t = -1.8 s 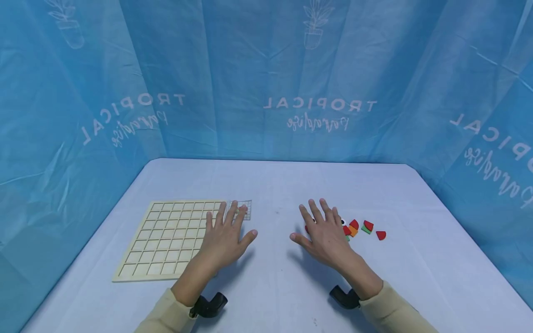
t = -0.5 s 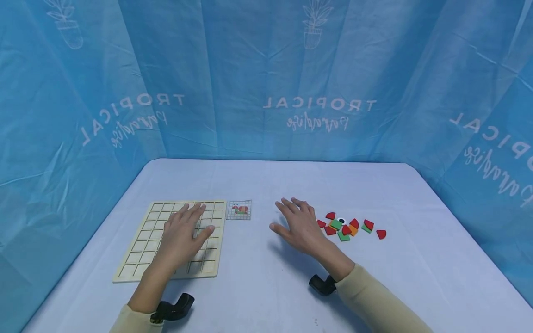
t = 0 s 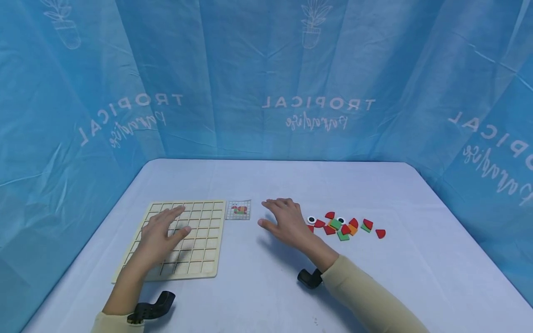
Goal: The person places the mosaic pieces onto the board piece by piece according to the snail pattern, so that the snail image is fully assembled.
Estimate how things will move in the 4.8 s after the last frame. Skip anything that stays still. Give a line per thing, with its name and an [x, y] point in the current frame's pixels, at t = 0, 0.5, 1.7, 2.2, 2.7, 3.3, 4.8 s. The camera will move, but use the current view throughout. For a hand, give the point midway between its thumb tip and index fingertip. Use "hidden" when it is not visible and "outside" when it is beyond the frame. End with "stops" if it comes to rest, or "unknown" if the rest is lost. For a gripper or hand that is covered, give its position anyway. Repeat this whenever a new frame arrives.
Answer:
wooden grid board: [173, 238] [173, 238] [173, 238] [173, 238] [177, 239] [199, 239] [268, 236]
snail pattern card: [238, 210] [238, 210] [238, 210] [238, 210] [245, 210] [269, 208] [322, 206]
left hand: [183, 216] [166, 220] [135, 231] [133, 235] [136, 238] [158, 240] [225, 235]
right hand: [255, 212] [245, 211] [237, 208] [235, 208] [241, 212] [266, 209] [318, 208]

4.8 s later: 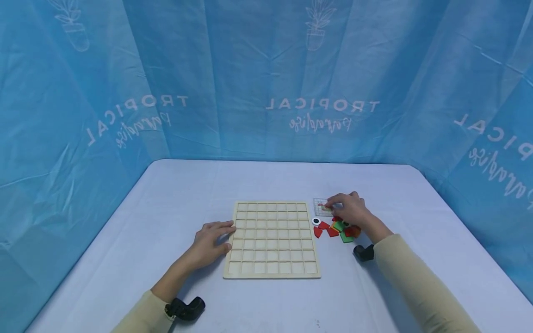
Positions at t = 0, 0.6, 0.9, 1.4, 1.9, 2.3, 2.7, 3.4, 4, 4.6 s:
red quarter-circle piece: [385, 235] [385, 235] [385, 235] [385, 235] [385, 235] [385, 235] [383, 235] [377, 236] [330, 223] [305, 218]
left hand: [228, 235] [238, 236] stops
right hand: [322, 210] [328, 210] [329, 209] [340, 206] [366, 220] [378, 235] [377, 239] [367, 238] [321, 223] [297, 220]

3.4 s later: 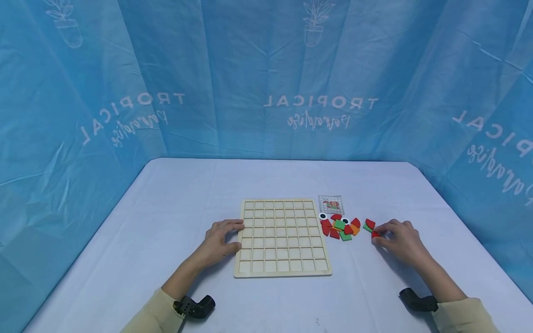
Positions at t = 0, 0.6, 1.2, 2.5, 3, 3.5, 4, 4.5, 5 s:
red quarter-circle piece: [376, 234] [328, 221] [304, 217] [301, 222] stops
right hand: [366, 236] [320, 222] [296, 218] [301, 213] [341, 215] [354, 222] [352, 221] stops

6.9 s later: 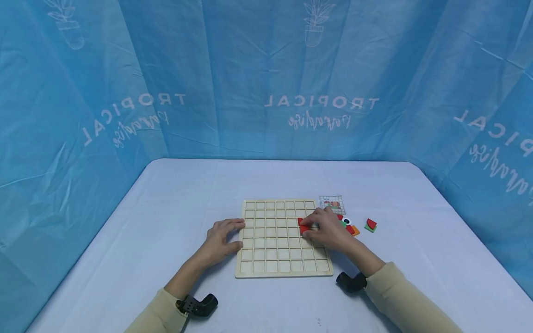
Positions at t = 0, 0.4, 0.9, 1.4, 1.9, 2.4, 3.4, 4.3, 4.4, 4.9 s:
orange square piece: [355, 230] [355, 230] [355, 230] [355, 230] [355, 230] [358, 231] [311, 219] [295, 214] [294, 213] [290, 214]
right hand: [296, 230] [295, 230] [311, 218] [345, 225] [347, 229] [350, 232] [306, 218] [292, 213] [291, 212] [287, 214]

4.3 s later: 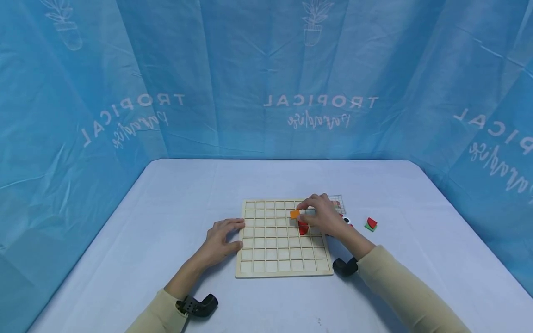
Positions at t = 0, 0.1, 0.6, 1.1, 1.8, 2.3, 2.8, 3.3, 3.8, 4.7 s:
green square piece: hidden hidden hidden hidden hidden hidden [340, 224] [346, 218] [357, 217] hidden
orange square piece: hidden hidden hidden hidden hidden hidden hidden [339, 226] [339, 226] [344, 236]
right hand: [292, 212] [291, 212] [287, 213] [288, 220] [289, 217] [323, 214] [334, 224] [340, 218] [347, 218] [338, 234]

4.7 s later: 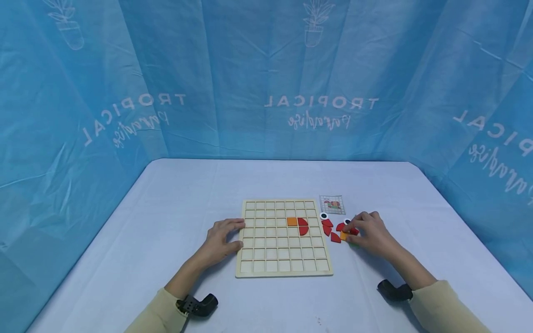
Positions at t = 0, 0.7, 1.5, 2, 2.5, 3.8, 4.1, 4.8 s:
orange square piece: [344, 236] [348, 238] [307, 230] [294, 228] stops
right hand: [338, 234] [343, 238] [303, 231] [288, 229] [288, 230] [288, 231] [296, 226] [354, 224]

